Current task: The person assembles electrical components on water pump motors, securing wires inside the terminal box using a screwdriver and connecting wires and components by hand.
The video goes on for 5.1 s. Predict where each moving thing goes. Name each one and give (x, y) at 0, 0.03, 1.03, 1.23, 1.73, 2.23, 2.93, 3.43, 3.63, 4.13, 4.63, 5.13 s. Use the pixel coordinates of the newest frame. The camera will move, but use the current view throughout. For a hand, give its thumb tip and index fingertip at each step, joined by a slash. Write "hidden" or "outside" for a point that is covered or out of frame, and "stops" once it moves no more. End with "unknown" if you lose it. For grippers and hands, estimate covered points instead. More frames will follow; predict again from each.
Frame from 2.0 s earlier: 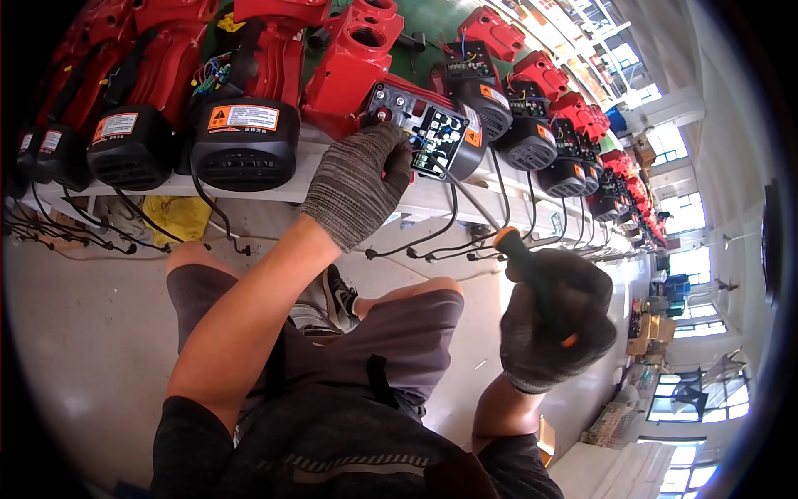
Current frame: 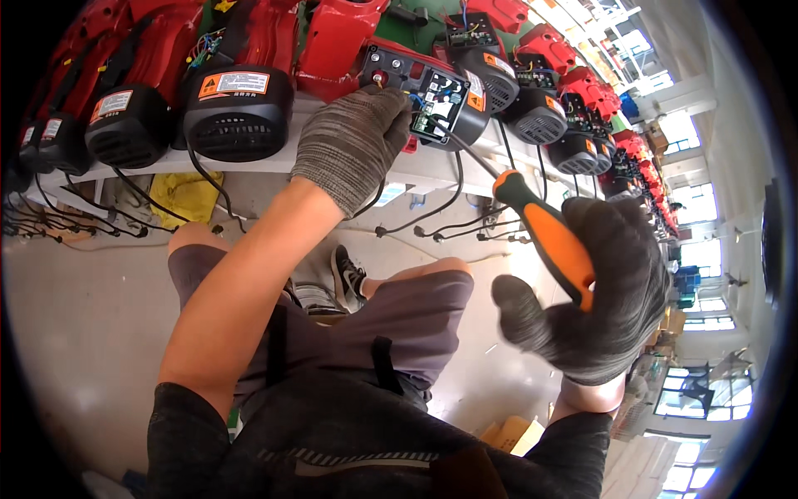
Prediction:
green and orange screwdriver: (506, 183) (509, 184) (510, 177) (503, 182) (484, 192) (505, 188) (500, 192) (507, 194) (510, 188) (508, 171) (527, 180) (530, 182)
left hand: (402, 116)/(397, 108) (403, 115)/(398, 108) (406, 116)/(401, 105) (406, 115)/(404, 105) (410, 116)/(406, 104) (413, 114)/(409, 110) (413, 112)/(408, 109) (411, 121)/(410, 112) (414, 123)/(413, 115) (412, 121)/(409, 119) (422, 123)/(417, 118) (422, 120)/(420, 114)
right hand: (509, 267)/(568, 208) (517, 261)/(568, 208) (544, 249)/(570, 204) (535, 264)/(559, 213) (528, 282)/(493, 249) (551, 276)/(538, 232) (509, 264)/(523, 224) (534, 254)/(527, 197) (543, 258)/(516, 203) (538, 222)/(511, 165) (531, 199)/(527, 177) (536, 194)/(530, 177)

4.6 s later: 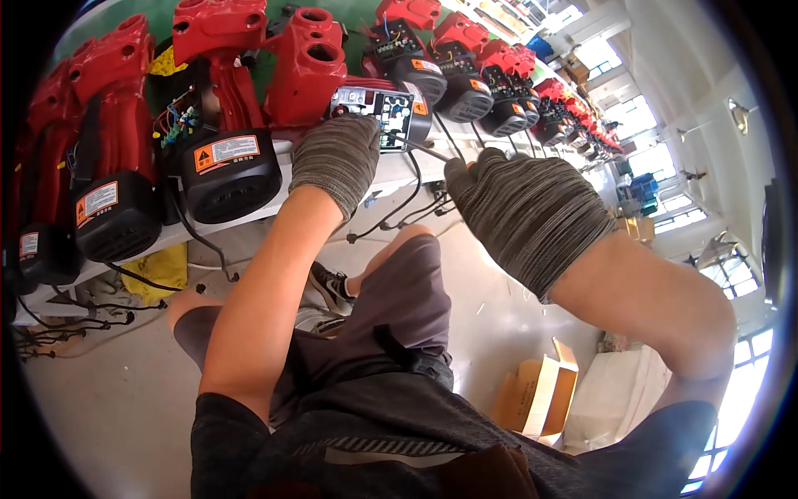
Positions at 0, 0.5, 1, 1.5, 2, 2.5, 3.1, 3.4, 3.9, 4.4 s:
green and orange screwdriver: (471, 168) (472, 167) (469, 165) (474, 217) (424, 251) (420, 260) (409, 262) (413, 223) (360, 176) (371, 177)
thin red wire: hidden hidden hidden (339, 137) (298, 138) (302, 136) (304, 138) (320, 127) stops
left hand: (363, 140)/(357, 136) (364, 138)/(359, 132) (357, 135)/(352, 131) (337, 148)/(337, 131) (286, 160)/(279, 133) (291, 153)/(275, 135) (301, 162)/(299, 153) (329, 164)/(337, 152) (321, 172)/(330, 153) (330, 163)/(333, 145)
right hand: (479, 182)/(469, 165) (480, 175)/(470, 162) (477, 187)/(462, 168) (476, 227)/(462, 205) (421, 262)/(416, 250) (412, 269)/(407, 261) (401, 270)/(397, 264) (391, 220)/(385, 214) (335, 166)/(337, 161) (352, 165)/(347, 163)

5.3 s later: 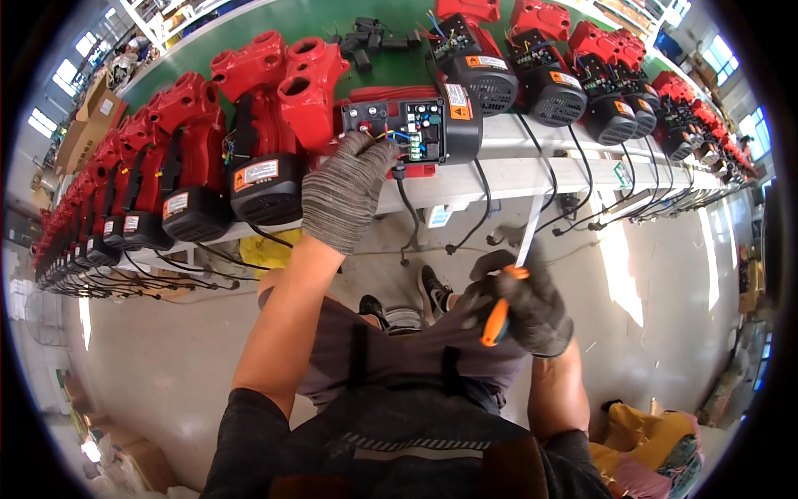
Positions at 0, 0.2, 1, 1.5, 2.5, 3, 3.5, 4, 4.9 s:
green and orange screwdriver: (516, 271) (516, 280) (445, 175) (440, 164) (430, 188) (413, 142) (389, 108) (439, 166) (438, 178)
thin red wire: (370, 136) (375, 136) (377, 138) (376, 136) (378, 155) (371, 141) (374, 136) (377, 131) (375, 137)
left hand: (383, 165)/(389, 150) (382, 165)/(388, 149) (388, 167)/(393, 153) (385, 165)/(391, 148) (352, 152)/(348, 148) (353, 157)/(344, 154) (377, 170)/(372, 157) (386, 167)/(394, 148) (387, 169)/(393, 153)
right hand: (509, 271)/(495, 237) (508, 293)/(519, 250) (424, 169)/(435, 155) (409, 164)/(412, 161) (403, 183)/(407, 176) (387, 143)/(396, 141) (371, 122)/(376, 112) (404, 169)/(415, 157) (407, 161)/(404, 172)

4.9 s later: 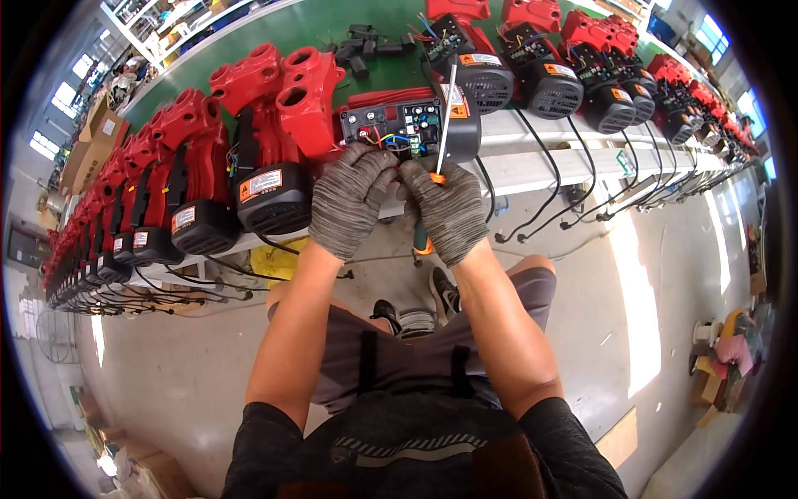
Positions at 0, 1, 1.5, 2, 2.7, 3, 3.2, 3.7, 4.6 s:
green and orange screwdriver: (438, 177) (505, 235) (528, 260) (504, 215) (481, 214) (481, 216) (438, 225) (439, 208) (466, 210)
left hand: (387, 172)/(391, 156) (395, 167)/(395, 157) (391, 165)/(392, 149) (392, 176)/(406, 151) (391, 171)/(401, 145) (394, 174)/(404, 148) (394, 175)/(404, 151) (391, 168)/(404, 150) (394, 158)/(401, 144)
right hand: (405, 163)/(404, 174) (503, 239)/(501, 219) (562, 301)/(574, 271) (551, 257)/(612, 236) (518, 252)/(579, 237) (511, 264)/(560, 245) (442, 313)/(478, 269) (496, 281)/(473, 235) (504, 277)/(518, 224)

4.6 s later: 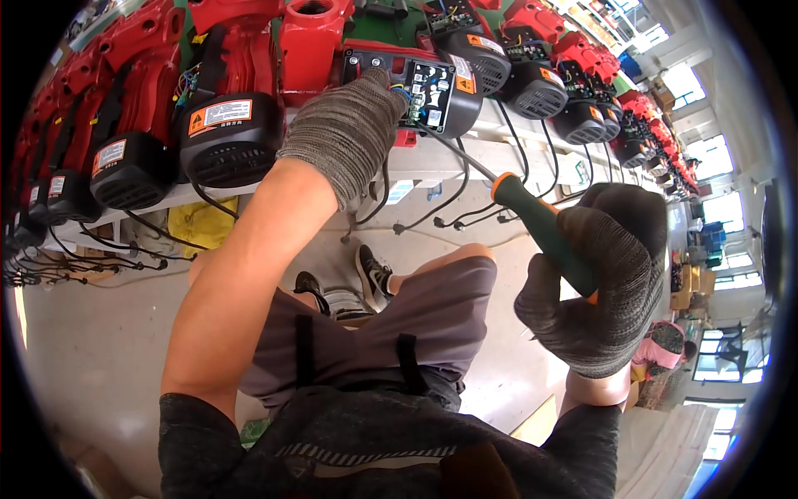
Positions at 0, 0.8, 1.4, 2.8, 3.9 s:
left hand: (377, 117)/(386, 106) (388, 123)/(388, 112) (385, 124)/(383, 113) (386, 119)/(388, 109) (365, 117)/(368, 111)
right hand: (530, 262)/(568, 210) (538, 268)/(554, 229) (518, 267)/(554, 227) (507, 282)/(541, 227) (495, 294)/(479, 234)

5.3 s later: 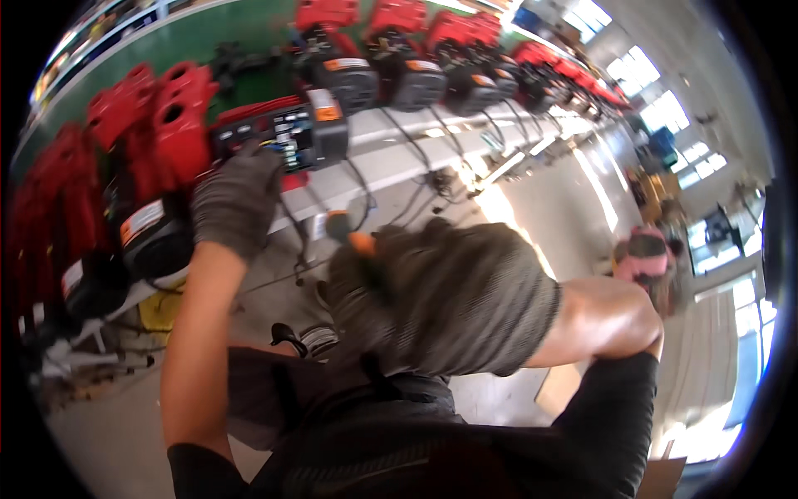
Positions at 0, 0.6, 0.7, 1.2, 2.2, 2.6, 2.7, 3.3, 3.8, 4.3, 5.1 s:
green and orange screwdriver: (339, 225) (318, 213) (315, 216) (334, 208) (342, 198) (357, 199) (347, 200) (412, 214) (370, 233) (376, 247) (391, 133)
thin red wire: hidden hidden hidden hidden hidden hidden hidden (227, 172) (227, 166) (245, 150) (245, 150)
left hand: (279, 170)/(276, 168) (270, 175)/(264, 167) (277, 174)/(271, 166) (274, 169)/(273, 164) (273, 169)/(273, 163) (279, 167)/(276, 165) (274, 166)/(270, 162) (238, 201)/(234, 180) (226, 187)/(212, 176) (225, 193)/(225, 183) (232, 190)/(233, 175)
right hand: (404, 252)/(373, 226) (379, 258)/(341, 216) (375, 267)/(335, 219) (361, 255)/(348, 213) (399, 238)/(364, 197) (351, 217)/(351, 204) (342, 214)/(347, 204) (408, 237)/(405, 203) (352, 239)/(347, 235) (360, 255)/(355, 250) (379, 149)/(375, 125)

